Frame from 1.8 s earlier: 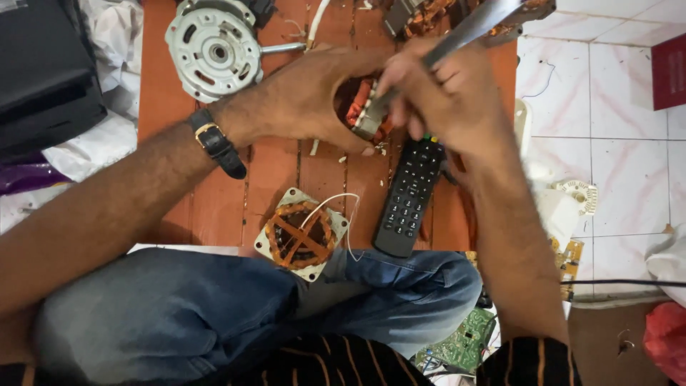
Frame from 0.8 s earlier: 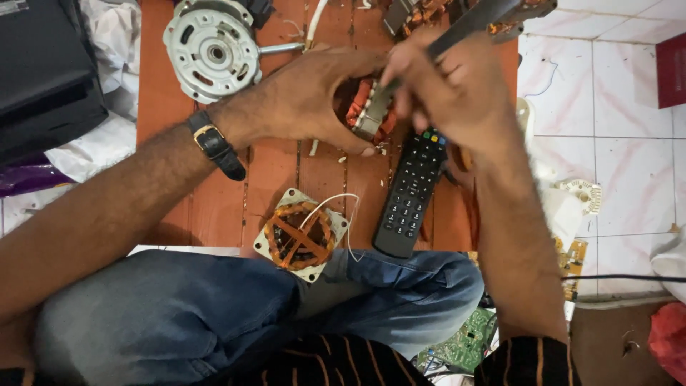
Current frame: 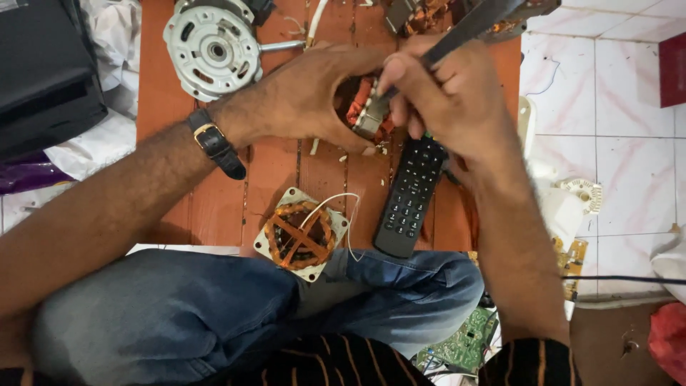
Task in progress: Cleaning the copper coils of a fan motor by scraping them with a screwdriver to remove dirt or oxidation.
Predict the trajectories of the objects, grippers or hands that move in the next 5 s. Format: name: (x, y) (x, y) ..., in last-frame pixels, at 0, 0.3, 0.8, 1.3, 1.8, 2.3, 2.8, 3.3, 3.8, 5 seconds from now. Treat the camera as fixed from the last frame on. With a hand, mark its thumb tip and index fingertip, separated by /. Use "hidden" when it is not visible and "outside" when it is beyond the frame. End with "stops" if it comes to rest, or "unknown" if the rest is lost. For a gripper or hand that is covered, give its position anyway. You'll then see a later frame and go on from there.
left hand: (360, 152)/(393, 87) (363, 157)/(398, 80) (363, 157)/(395, 83) (362, 161)/(392, 86) (365, 154)/(375, 102) (364, 158)/(393, 80) (362, 154)/(396, 83) (364, 159)/(388, 85) (365, 159)/(399, 76) (366, 155)/(391, 90)
right hand: (386, 65)/(386, 92) (393, 55)/(389, 75) (403, 47)/(396, 75) (404, 52)/(396, 75) (393, 60)/(388, 86) (405, 48)/(403, 76) (397, 59)/(393, 83) (423, 40)/(412, 72) (404, 49)/(402, 73) (408, 42)/(404, 73)

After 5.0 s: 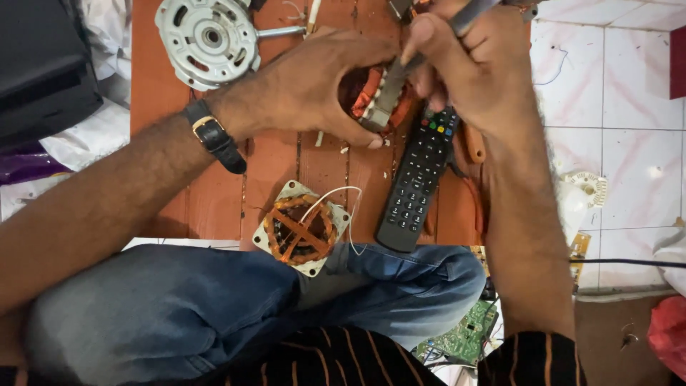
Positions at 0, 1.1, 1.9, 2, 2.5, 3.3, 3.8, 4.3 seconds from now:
knife with purple handle: (477, 10) (474, 12) (489, 14) (485, 15) (468, 18) (472, 19) (465, 23) (469, 18)
left hand: (368, 145)/(396, 77) (366, 148)/(395, 78) (368, 146)/(396, 72) (367, 148)/(390, 76) (369, 143)/(394, 78) (365, 143)/(396, 78) (364, 145)/(390, 86) (367, 143)/(384, 91)
right hand: (416, 23)/(411, 58) (401, 42)/(398, 69) (432, 27)/(415, 59) (424, 28)/(416, 61) (411, 29)/(412, 64) (394, 57)/(395, 79) (388, 60)/(387, 85) (388, 57)/(388, 81)

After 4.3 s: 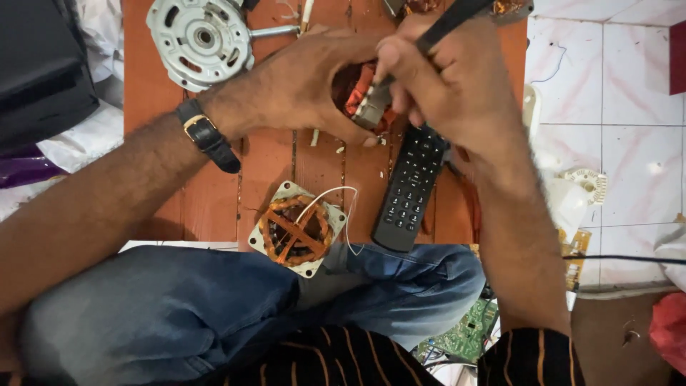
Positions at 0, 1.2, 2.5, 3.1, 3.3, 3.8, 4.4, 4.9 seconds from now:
left hand: (362, 142)/(378, 89) (362, 140)/(394, 65) (364, 142)/(392, 78) (366, 142)/(386, 74) (361, 147)/(397, 60) (363, 145)/(393, 68) (358, 141)/(396, 55) (361, 142)/(399, 53)
right hand: (381, 54)/(381, 79) (393, 37)/(392, 70) (388, 47)/(391, 66) (417, 15)/(417, 47) (401, 32)/(396, 62) (401, 30)/(400, 59) (399, 35)/(394, 66) (403, 31)/(395, 66)

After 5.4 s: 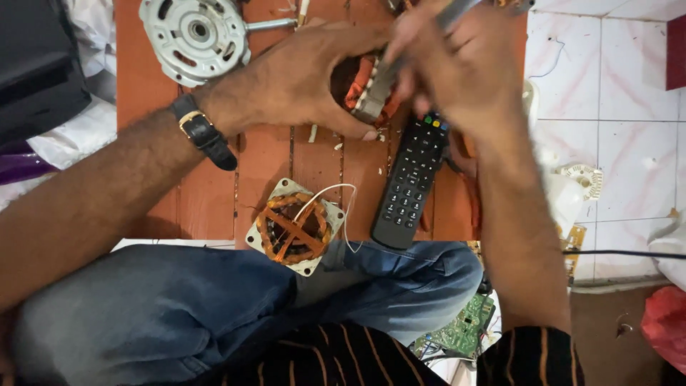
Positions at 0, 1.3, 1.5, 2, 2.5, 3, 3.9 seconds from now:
left hand: (362, 136)/(399, 49) (359, 134)/(382, 77) (361, 132)/(387, 73) (360, 134)/(395, 59) (362, 132)/(398, 64) (359, 134)/(387, 77) (366, 135)/(390, 61)
right hand: (403, 19)/(395, 60) (383, 48)/(384, 76) (385, 39)/(386, 63) (387, 37)/(389, 58) (385, 40)/(387, 62) (383, 45)/(381, 68) (413, 13)/(407, 48)

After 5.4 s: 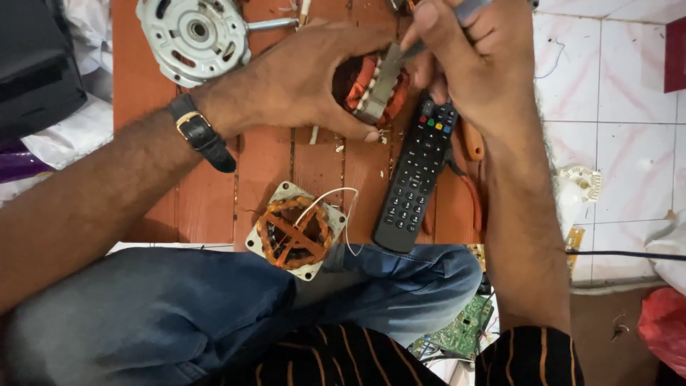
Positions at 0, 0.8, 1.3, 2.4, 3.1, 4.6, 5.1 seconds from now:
left hand: (366, 136)/(389, 54) (361, 137)/(397, 55) (362, 138)/(396, 61) (360, 138)/(396, 66) (363, 136)/(391, 81) (358, 138)/(401, 64) (356, 132)/(383, 80)
right hand: (421, 10)/(410, 46) (415, 16)/(403, 47) (411, 18)/(398, 52) (393, 36)/(392, 63) (387, 43)/(386, 73) (392, 37)/(390, 64) (384, 51)/(383, 76)

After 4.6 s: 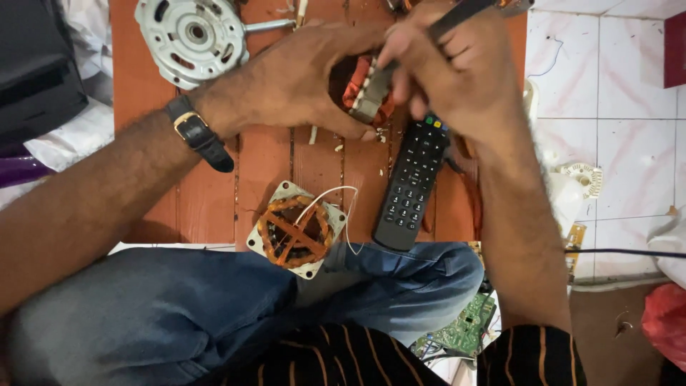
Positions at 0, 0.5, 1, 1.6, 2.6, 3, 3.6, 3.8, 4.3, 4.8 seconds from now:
knife with purple handle: (464, 12) (470, 11) outside outside outside outside outside outside outside outside
left hand: (358, 137)/(400, 62) (356, 132)/(382, 78) (355, 138)/(385, 44) (357, 148)/(392, 53) (353, 145)/(394, 48) (359, 145)/(392, 52) (359, 144)/(396, 46) (357, 143)/(401, 47) (354, 139)/(389, 53) (358, 143)/(390, 63)
right hand: (390, 35)/(389, 62) (383, 50)/(382, 75) outside/(445, 7) (438, 5)/(410, 41) (398, 47)/(389, 68) (413, 27)/(404, 52) (391, 50)/(383, 68) (387, 50)/(382, 69) (382, 55)/(378, 72) (389, 45)/(380, 61)

